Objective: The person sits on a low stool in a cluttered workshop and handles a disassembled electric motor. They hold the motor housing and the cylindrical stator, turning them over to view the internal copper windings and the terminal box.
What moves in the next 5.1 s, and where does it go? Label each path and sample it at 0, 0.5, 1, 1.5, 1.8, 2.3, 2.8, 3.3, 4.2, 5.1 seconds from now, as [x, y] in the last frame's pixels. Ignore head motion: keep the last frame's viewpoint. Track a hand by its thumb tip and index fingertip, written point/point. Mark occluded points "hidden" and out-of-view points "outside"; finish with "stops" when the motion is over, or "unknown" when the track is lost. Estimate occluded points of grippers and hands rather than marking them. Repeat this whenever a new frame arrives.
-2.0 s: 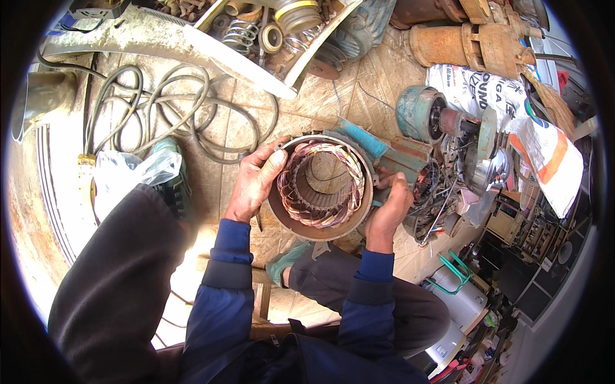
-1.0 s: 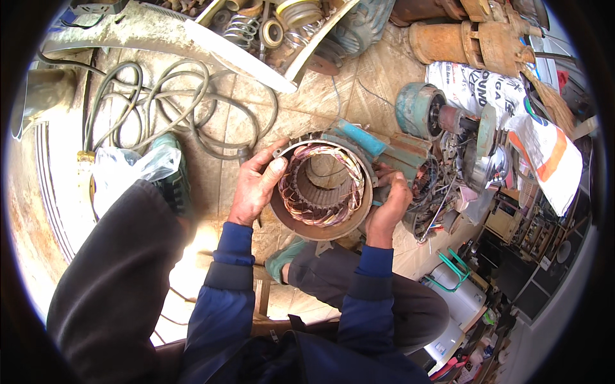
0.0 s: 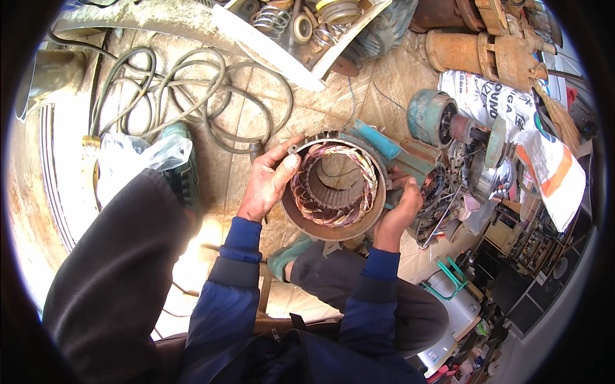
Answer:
teal motor housing with copper stator windings: [335, 184] [328, 184] [318, 186] [313, 186] [314, 186] [325, 183] [334, 180] [340, 183] [331, 180] [322, 176]
left hand: [297, 157]/[301, 139] [287, 158]/[294, 140] [269, 152]/[282, 141] [265, 148]/[282, 147] [266, 147]/[284, 146] [275, 140]/[298, 141] [289, 134]/[305, 137] [300, 140]/[312, 137] [282, 136]/[299, 135] [271, 135]/[290, 135]
right hand: [412, 182]/[390, 186] [408, 184]/[387, 188] [394, 187]/[378, 193] [384, 188]/[372, 192] [389, 192]/[374, 195] [399, 197]/[379, 209] [408, 195]/[389, 205] [410, 199]/[391, 206] [401, 196]/[385, 206] [401, 183]/[381, 190]

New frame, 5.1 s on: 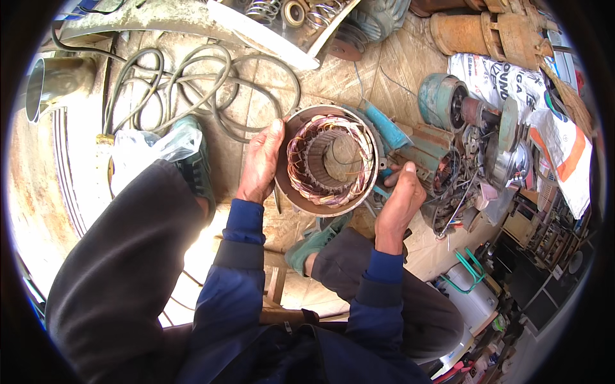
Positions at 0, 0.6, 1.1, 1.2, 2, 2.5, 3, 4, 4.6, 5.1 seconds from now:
teal motor housing with copper stator windings: [332, 159] [340, 164] [332, 179] [331, 179] [320, 173] [343, 169] [332, 172] [323, 185] stops
left hand: [279, 121]/[298, 121] [294, 130]/[287, 119] [355, 155]/[352, 162] [339, 164]/[344, 162] [349, 189]/[347, 177] [327, 175]/[326, 170] [287, 170]/[300, 164] [273, 189]/[284, 182] [240, 177]/[268, 169] [255, 175]/[275, 169]
right hand: [412, 164]/[392, 173] [395, 167]/[385, 182] [361, 182]/[361, 195] [345, 191]/[352, 200] [375, 153]/[362, 156] [389, 150]/[382, 154] [365, 163]/[375, 167] [342, 196]/[360, 194] [311, 216]/[343, 204] [302, 233]/[325, 205]

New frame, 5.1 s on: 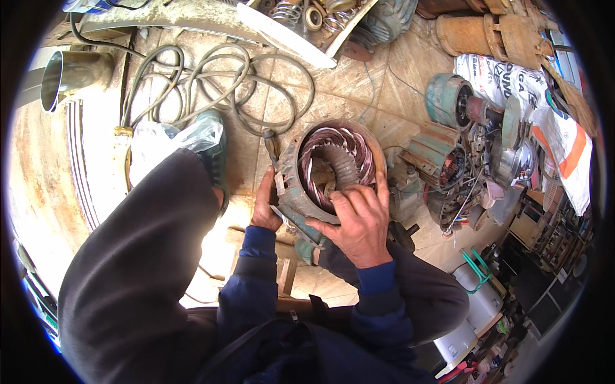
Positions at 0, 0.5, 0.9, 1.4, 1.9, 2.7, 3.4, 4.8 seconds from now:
teal motor housing with copper stator windings: [330, 175] [337, 164] [326, 165] [331, 180] [334, 185] [310, 190] [294, 184] [313, 166]
left hand: [269, 168]/[288, 162] [278, 173]/[297, 167] [277, 179]/[296, 173] [278, 143]/[294, 132] [303, 163]/[304, 141] [259, 161]/[282, 145] [235, 153]/[271, 145] [259, 131]/[281, 125]
right hand: [315, 220]/[336, 194] [376, 175]/[390, 164] [363, 184]/[375, 169] [380, 180]/[383, 175] [399, 175]/[387, 180] [370, 188]/[369, 185] [340, 184]/[340, 187] [382, 159]/[376, 169]

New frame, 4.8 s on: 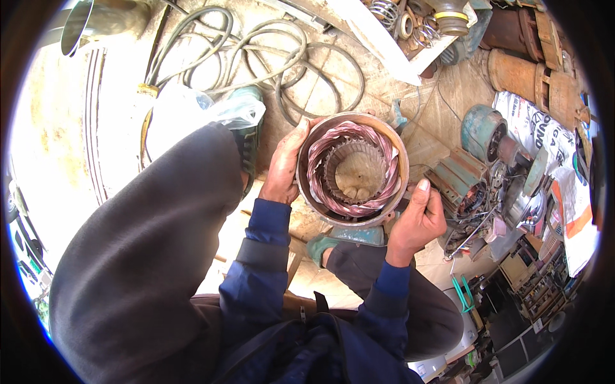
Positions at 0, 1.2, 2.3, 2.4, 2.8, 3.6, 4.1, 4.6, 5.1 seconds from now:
teal motor housing with copper stator windings: [353, 172] [359, 178] [354, 191] [357, 195] [361, 194] [355, 194] [357, 193] [356, 183] [360, 170]
left hand: [303, 122]/[326, 120] [318, 132]/[332, 125] [318, 161]/[319, 148] [321, 172]/[320, 154] [328, 181]/[327, 159] [311, 193]/[317, 167] [319, 179]/[322, 157] [317, 142]/[330, 135] [307, 131]/[328, 120]
right hand: [423, 182]/[413, 189] [427, 192]/[416, 196] [429, 194]/[413, 195] [432, 192]/[416, 196] [439, 192]/[420, 197] [434, 197]/[415, 199] [437, 190]/[419, 194] [436, 186]/[417, 193] [433, 185]/[416, 202]

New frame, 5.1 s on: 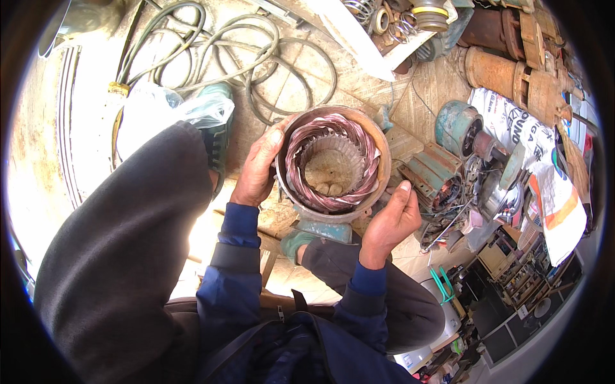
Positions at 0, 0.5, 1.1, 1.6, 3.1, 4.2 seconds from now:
left hand: [278, 130]/[300, 118] [285, 131]/[299, 113] [293, 130]/[299, 112] [311, 145]/[300, 112] [323, 160]/[300, 117] [306, 162]/[302, 112]
right hand: [407, 183]/[391, 199] [399, 186]/[389, 196] [387, 192]/[385, 197] [386, 194]/[383, 201] [378, 210]/[378, 211] [375, 214]/[393, 183]

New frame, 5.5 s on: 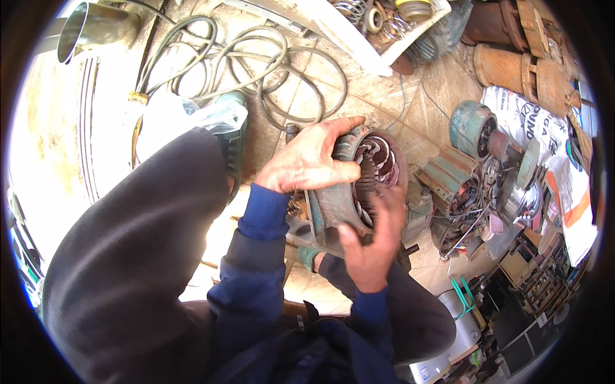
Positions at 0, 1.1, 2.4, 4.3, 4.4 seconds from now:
teal motor housing with copper stator windings: [352, 185] [352, 188] [349, 183] [330, 188] [328, 187]
long screwdriver with dark handle: [291, 133] [343, 104] [338, 115] [342, 144] [342, 144]
coiled dark power cable: [245, 71] [249, 58] [240, 59] stops
left hand: [350, 172]/[359, 119] [312, 98]/[308, 89] [289, 123]/[281, 119] [271, 193]/[267, 197] [267, 191]/[265, 195]
right hand: [346, 223]/[376, 200] [384, 205]/[379, 200] [382, 203]/[374, 199] [290, 205]/[313, 205] [286, 205]/[310, 207]

